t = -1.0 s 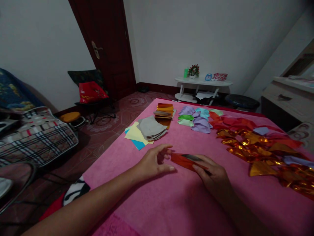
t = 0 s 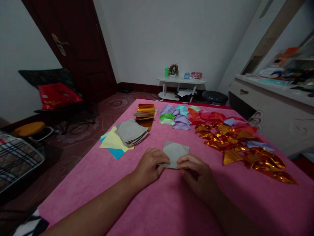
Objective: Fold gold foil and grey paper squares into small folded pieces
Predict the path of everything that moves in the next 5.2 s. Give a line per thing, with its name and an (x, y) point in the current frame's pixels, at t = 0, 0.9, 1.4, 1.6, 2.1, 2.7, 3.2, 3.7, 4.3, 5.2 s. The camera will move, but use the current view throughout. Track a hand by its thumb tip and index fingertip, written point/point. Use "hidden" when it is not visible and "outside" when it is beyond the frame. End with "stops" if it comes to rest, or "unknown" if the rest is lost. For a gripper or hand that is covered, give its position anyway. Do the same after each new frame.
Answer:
left hand: (166, 165)/(171, 163) (167, 160)/(167, 156) (172, 172)/(172, 164) (171, 166)/(170, 165) (168, 165)/(167, 165) (168, 162)/(169, 163) (167, 149)/(165, 148) (170, 155)/(168, 150) (169, 154)/(167, 145) (172, 154)/(172, 151)
right hand: (183, 170)/(178, 171) (183, 167)/(185, 170) (177, 173)/(179, 166) (177, 168)/(175, 166) (182, 164)/(177, 167) (184, 161)/(183, 164) (190, 153)/(189, 162) (187, 155)/(188, 144) (186, 156)/(190, 144) (189, 154)/(192, 144)

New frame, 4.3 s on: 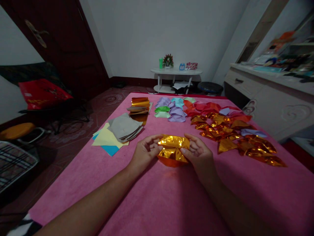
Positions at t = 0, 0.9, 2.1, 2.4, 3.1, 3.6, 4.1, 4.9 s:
gold foil paper square with grey backing: (173, 150) (170, 151) (169, 157) (171, 154) (171, 156) (171, 156) (169, 158) (171, 154)
left hand: (164, 147)/(163, 138) (167, 147)/(167, 144) (167, 153)/(169, 146) (168, 151)/(170, 150) (167, 153)/(168, 139) (166, 151)/(170, 148) (166, 152)/(170, 154) (167, 152)/(171, 154)
right hand: (182, 148)/(186, 135) (184, 146)/(188, 135) (176, 153)/(174, 148) (178, 152)/(177, 148) (177, 154)/(177, 146) (177, 155)/(177, 144) (173, 158)/(168, 152) (179, 152)/(178, 152)

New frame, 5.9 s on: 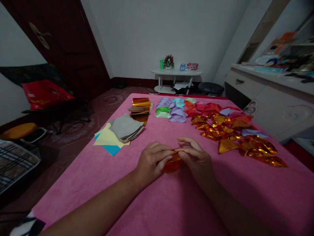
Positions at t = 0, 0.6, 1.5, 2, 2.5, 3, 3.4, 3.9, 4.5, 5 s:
left hand: (171, 157)/(177, 154) (169, 154)/(175, 154) (171, 156)/(174, 158) (172, 157)/(173, 159) (167, 151)/(167, 154) (166, 151)/(161, 155) (170, 153)/(171, 153) (170, 154)/(172, 157) (170, 156)/(173, 160) (167, 151)/(167, 155)
right hand: (180, 152)/(176, 151) (179, 152)/(178, 154) (177, 155)/(177, 153) (181, 153)/(181, 155) (188, 147)/(190, 148) (187, 148)/(189, 149) (186, 150)/(188, 151) (181, 152)/(181, 153) (175, 156)/(173, 159) (182, 151)/(178, 156)

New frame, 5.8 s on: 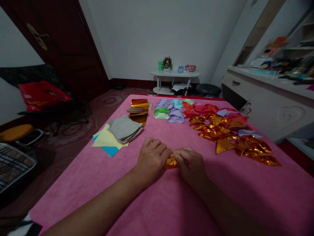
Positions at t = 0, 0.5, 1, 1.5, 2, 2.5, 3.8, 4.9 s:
gold foil paper square with grey backing: (171, 161) (178, 146) (172, 148) (174, 144) (168, 155) (166, 150) (166, 148) (167, 152)
left hand: (172, 155)/(170, 154) (148, 135)/(147, 141) (158, 141)/(165, 139) (163, 145)/(162, 138) (172, 164)/(169, 140) (165, 148)/(163, 148) (164, 150)/(163, 148) (166, 153)/(165, 150)
right hand: (176, 154)/(172, 159) (189, 145)/(187, 150) (184, 146)/(182, 148) (188, 143)/(186, 144) (177, 151)/(176, 154) (178, 153)/(176, 156) (178, 150)/(180, 157) (174, 155)/(174, 158)

